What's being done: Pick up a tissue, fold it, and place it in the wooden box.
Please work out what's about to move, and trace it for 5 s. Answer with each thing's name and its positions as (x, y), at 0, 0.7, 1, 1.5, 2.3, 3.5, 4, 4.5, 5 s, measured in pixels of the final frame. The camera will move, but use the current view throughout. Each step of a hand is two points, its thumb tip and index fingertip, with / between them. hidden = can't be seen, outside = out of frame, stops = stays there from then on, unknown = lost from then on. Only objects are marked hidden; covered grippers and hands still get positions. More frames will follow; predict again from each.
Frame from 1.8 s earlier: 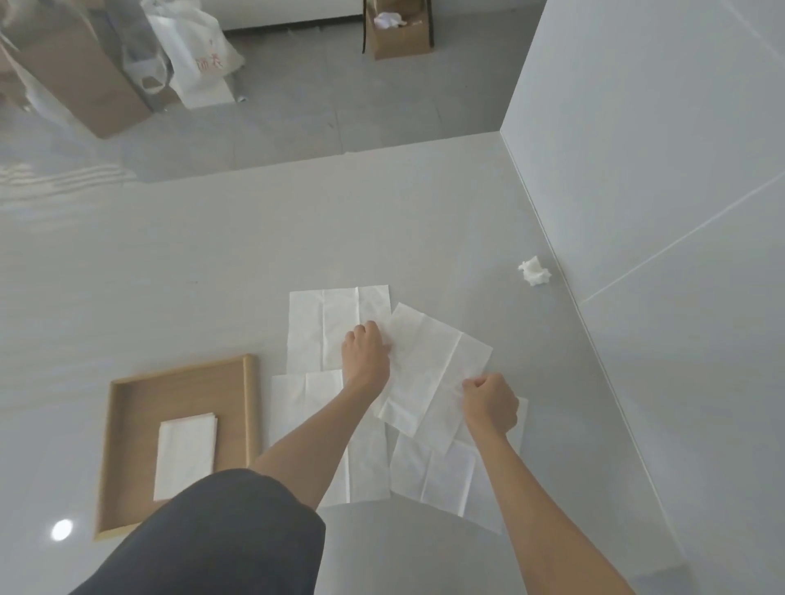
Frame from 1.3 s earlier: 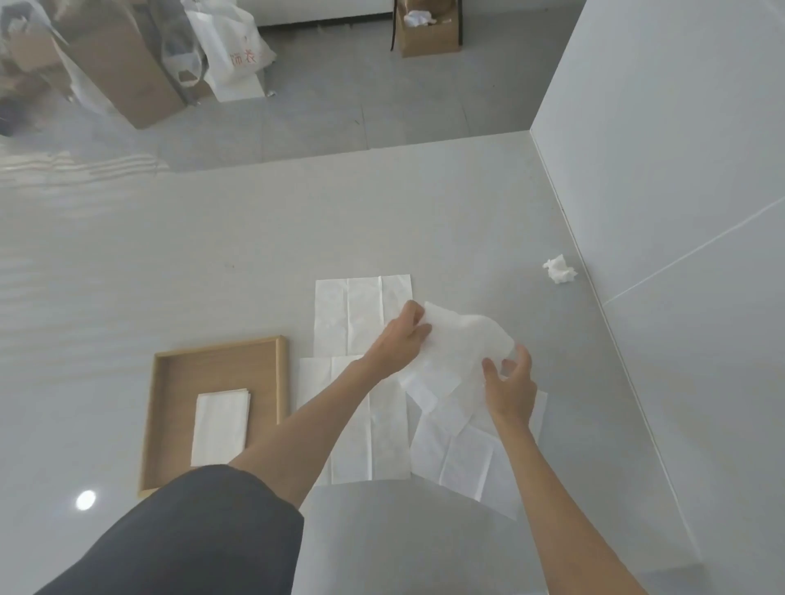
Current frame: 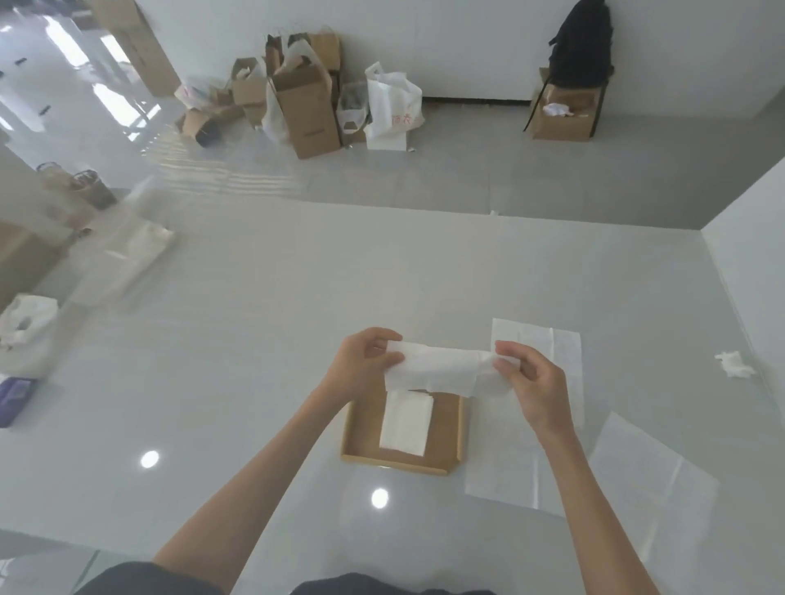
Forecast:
white tissue: (448, 368) (469, 335) (450, 333) (484, 350) (440, 341) (434, 337) (434, 340) (433, 343) (435, 352)
left hand: (398, 356)/(400, 342) (420, 317)/(423, 315) (394, 323)/(397, 320) (473, 358)/(477, 359) (431, 342)/(437, 320) (411, 304)/(423, 313) (402, 304)/(411, 313) (400, 299)/(399, 314) (402, 299)/(418, 312)
right hand: (496, 361)/(497, 346) (523, 332)/(519, 318) (503, 321)/(498, 321) (477, 290)/(460, 285) (466, 325)/(454, 315) (456, 325)/(455, 308) (460, 330)/(459, 329) (452, 348)/(452, 341) (457, 355)/(452, 351)

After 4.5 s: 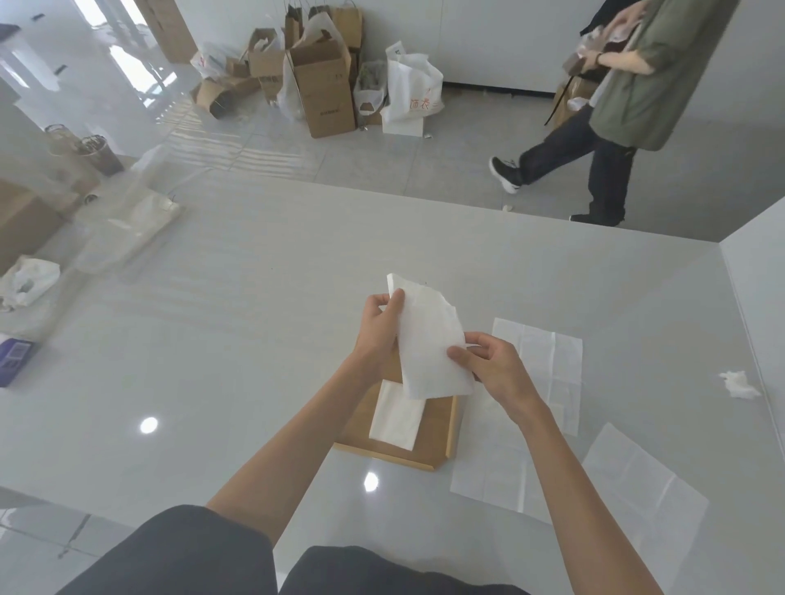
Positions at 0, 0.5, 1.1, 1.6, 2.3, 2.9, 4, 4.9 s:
white tissue: (430, 340) (432, 349) (435, 368) (436, 352) (433, 362) (440, 356) (437, 361) (440, 391)
left hand: (401, 292)/(399, 306) (403, 292)/(418, 306) (422, 342)/(428, 335) (421, 334)/(408, 296) (408, 344)/(416, 337) (420, 342)/(431, 342) (431, 355)/(447, 347) (429, 389)/(421, 367)
right hand: (449, 347)/(451, 339) (453, 354)/(449, 349) (460, 351)/(454, 349) (458, 349)/(477, 310) (460, 343)/(460, 336) (461, 316)/(454, 311) (464, 358)/(458, 360) (454, 392)/(467, 361)

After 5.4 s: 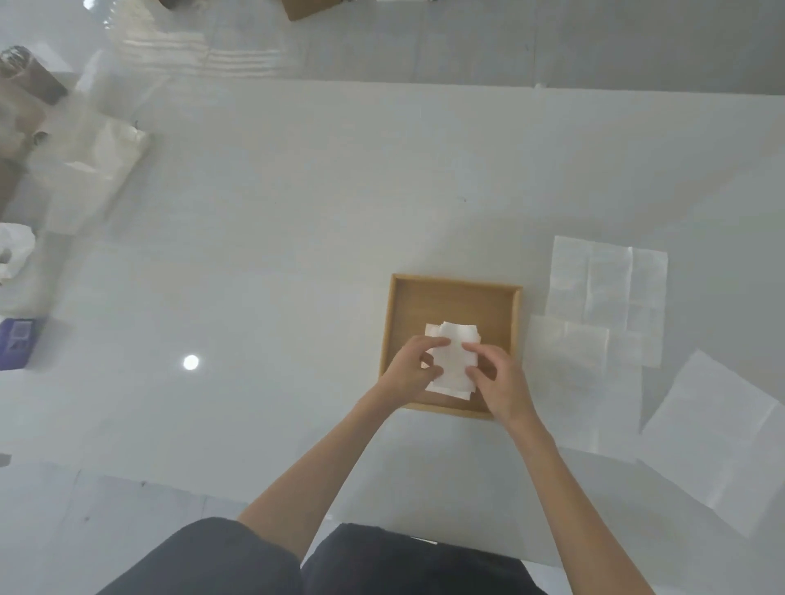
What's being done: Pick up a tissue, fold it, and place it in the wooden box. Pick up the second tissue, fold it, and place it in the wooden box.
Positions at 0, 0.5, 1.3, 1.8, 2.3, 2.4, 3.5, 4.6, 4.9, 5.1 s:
white tissue: (718, 439) (718, 439) (718, 439) (718, 439) (718, 439) (718, 439) (718, 439) outside (673, 400) (605, 389)
left hand: (435, 371)/(445, 344) (429, 361)/(440, 336) (424, 375)/(438, 330) (429, 377)/(437, 331) (432, 360)/(428, 314) (431, 355)/(426, 318) (609, 395)/(612, 403) (752, 412)/(740, 368) (618, 387)/(616, 353) (539, 354)/(545, 332)
right hand: (471, 371)/(462, 348) (466, 361)/(459, 342) (467, 368)/(463, 340) (469, 375)/(467, 342) (475, 348)/(481, 325) (483, 339)/(490, 329) (772, 451)/(763, 447) outside (745, 405)/(751, 379) (685, 372)/(690, 349)

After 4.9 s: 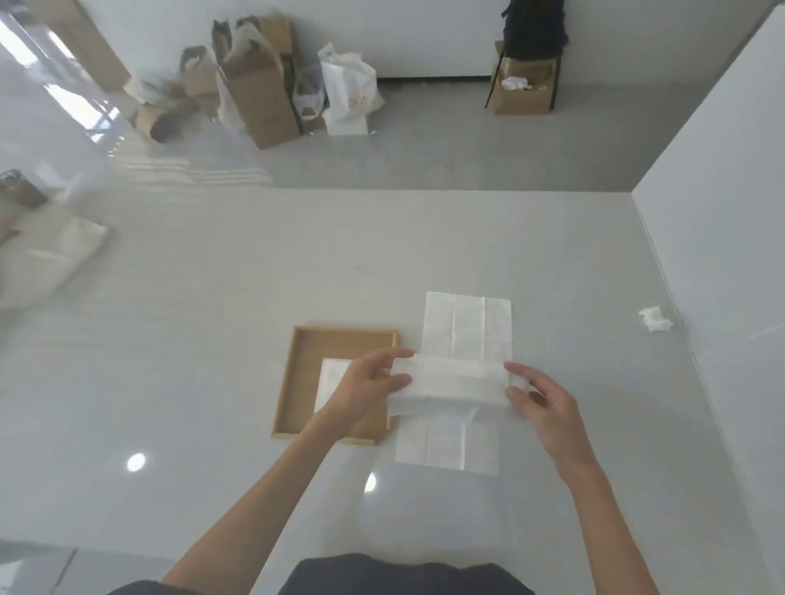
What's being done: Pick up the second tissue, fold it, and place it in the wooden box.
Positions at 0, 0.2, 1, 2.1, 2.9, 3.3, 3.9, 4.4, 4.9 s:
white tissue: (454, 386) (402, 379) (374, 355) (376, 330) (374, 338) (374, 338) (395, 355) (347, 350) (352, 357)
left hand: (413, 379)/(415, 356) (355, 357)/(360, 342) (313, 335)/(318, 332) (313, 323)/(311, 290) (310, 333)/(319, 322) (315, 322)/(316, 320) (382, 362)/(374, 369) (330, 327)/(339, 326) (328, 321)/(341, 332)
right hand: (508, 389)/(504, 367) (457, 364)/(453, 346) (427, 341)/(426, 330) (431, 319)/(429, 290) (425, 333)/(421, 315) (433, 315)/(428, 312) (374, 306)/(364, 317) (365, 325)/(357, 336) (378, 315)/(375, 327)

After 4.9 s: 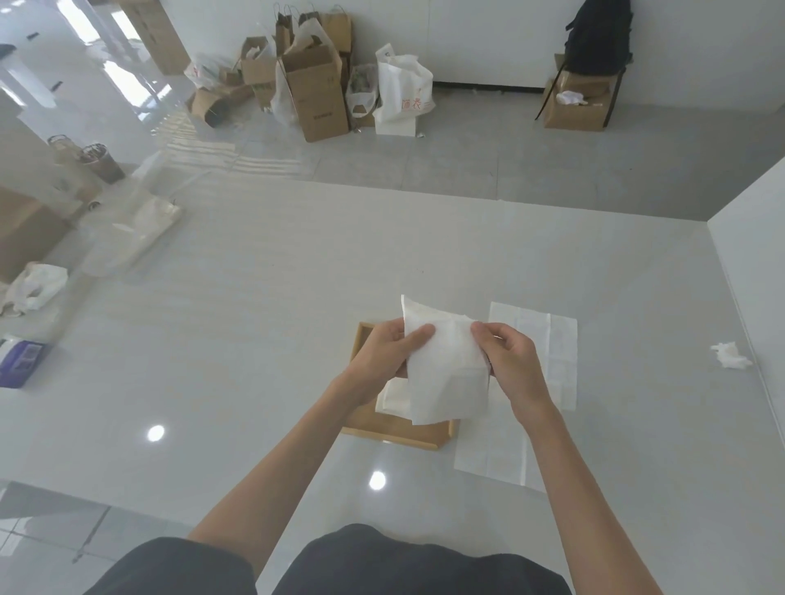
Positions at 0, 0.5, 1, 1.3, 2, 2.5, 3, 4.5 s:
white tissue: (445, 362) (435, 358) (435, 363) (435, 357) (440, 356) (429, 348) (457, 354) (469, 389)
left hand: (430, 324)/(439, 336) (419, 316)/(439, 337) (418, 317)/(440, 347) (419, 305)/(434, 340) (414, 329)/(416, 325) (408, 319)/(412, 324) (446, 335)/(457, 348) (461, 388)/(463, 380)
right hand: (476, 323)/(468, 334) (471, 325)/(466, 321) (471, 317)/(466, 325) (461, 333)/(469, 300) (471, 332)/(470, 324) (463, 321)/(461, 323) (452, 301)/(447, 303) (484, 394)/(472, 382)

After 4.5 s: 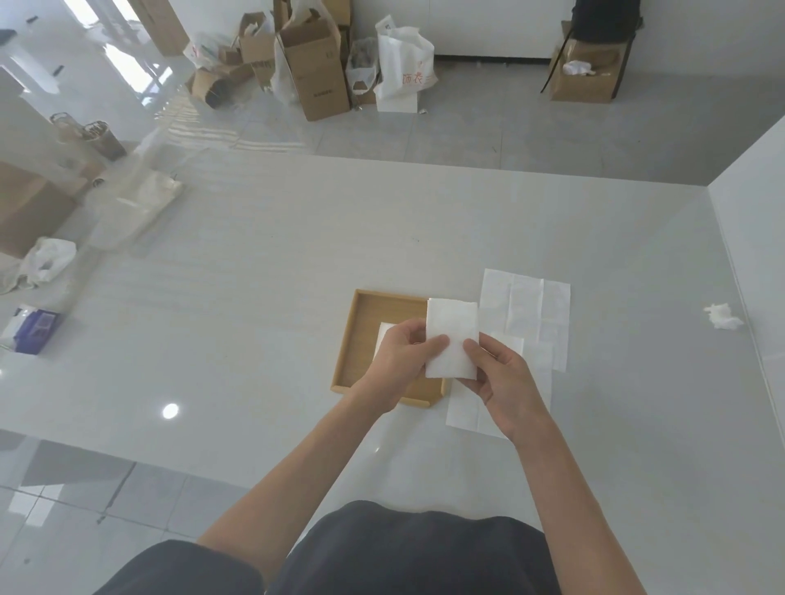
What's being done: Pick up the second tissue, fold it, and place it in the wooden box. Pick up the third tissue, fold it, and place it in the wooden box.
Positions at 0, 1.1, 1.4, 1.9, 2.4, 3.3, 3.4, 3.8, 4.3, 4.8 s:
white tissue: (451, 337) (438, 349) (397, 347) stops
white tissue: (481, 405) (481, 405) (481, 405) (481, 405) (481, 405) (481, 405) (481, 405) (481, 405) (481, 405) (508, 398)
left hand: (444, 336)/(447, 330) (429, 364)/(433, 331) (381, 373)/(388, 327) (367, 371)/(386, 336) (374, 365)/(386, 328) (390, 351)/(382, 321) (382, 339)/(373, 313) (371, 339)/(377, 328) (461, 387)/(476, 375) (465, 392)/(469, 374)
right hand: (467, 344)/(457, 334) (456, 355)/(447, 323) (417, 363)/(414, 329) (406, 368)/(404, 348) (410, 362)/(413, 343) (403, 352)/(423, 332) (416, 339)/(437, 329) (429, 333)/(438, 329) (538, 406)/(558, 411) (548, 415)/(550, 404)

